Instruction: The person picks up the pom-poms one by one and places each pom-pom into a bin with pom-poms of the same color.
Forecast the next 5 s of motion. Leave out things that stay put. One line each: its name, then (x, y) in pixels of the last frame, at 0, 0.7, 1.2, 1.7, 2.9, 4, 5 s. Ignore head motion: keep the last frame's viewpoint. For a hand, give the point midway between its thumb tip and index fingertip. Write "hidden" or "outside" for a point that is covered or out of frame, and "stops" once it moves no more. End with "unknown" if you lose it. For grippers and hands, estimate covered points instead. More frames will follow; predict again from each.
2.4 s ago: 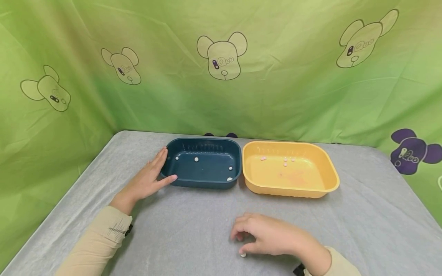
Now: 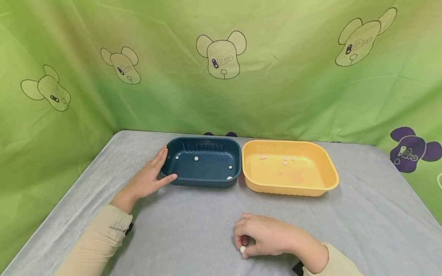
white pom-pom: (242, 249) (241, 248) (241, 244) (241, 238) (238, 212) (228, 185) (231, 163)
right hand: (255, 254) (254, 254) (255, 249) (254, 243) (252, 217) (240, 190) (242, 168)

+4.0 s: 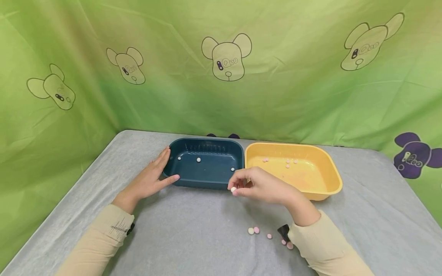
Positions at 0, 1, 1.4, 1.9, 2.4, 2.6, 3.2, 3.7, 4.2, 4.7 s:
white pom-pom: (233, 189) (239, 166) (237, 160) (237, 157) (238, 156) (238, 156) (213, 162) stops
right hand: (243, 193) (245, 171) (245, 163) (248, 158) (247, 158) (247, 157) (247, 153) (249, 153) (254, 155) (258, 158)

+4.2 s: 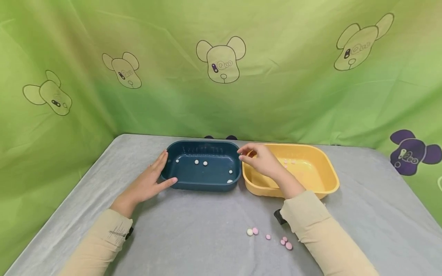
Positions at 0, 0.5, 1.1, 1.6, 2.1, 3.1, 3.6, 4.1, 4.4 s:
right hand: (251, 155) (255, 159) (257, 173) (259, 187) (260, 203) (258, 229) (259, 232) stops

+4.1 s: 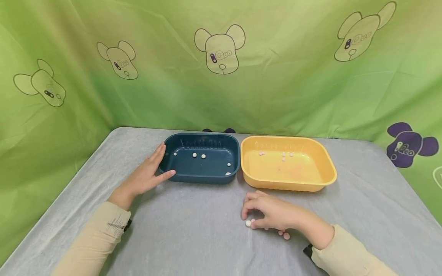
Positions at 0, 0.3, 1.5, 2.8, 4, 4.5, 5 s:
white pom-pom: (249, 223) (249, 223) (250, 221) (245, 213) (229, 197) (227, 187) (228, 178)
right hand: (259, 225) (258, 226) (260, 224) (256, 217) (241, 200) (239, 191) (240, 180)

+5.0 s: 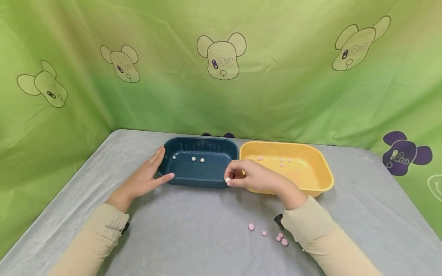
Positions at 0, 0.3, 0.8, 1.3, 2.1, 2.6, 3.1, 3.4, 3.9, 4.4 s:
white pom-pom: (228, 180) (228, 175) (226, 165) (226, 158) (227, 150) (225, 162) stops
right hand: (239, 184) (239, 178) (237, 168) (237, 161) (238, 151) (242, 147) (256, 148) (264, 149) (274, 152) (292, 167)

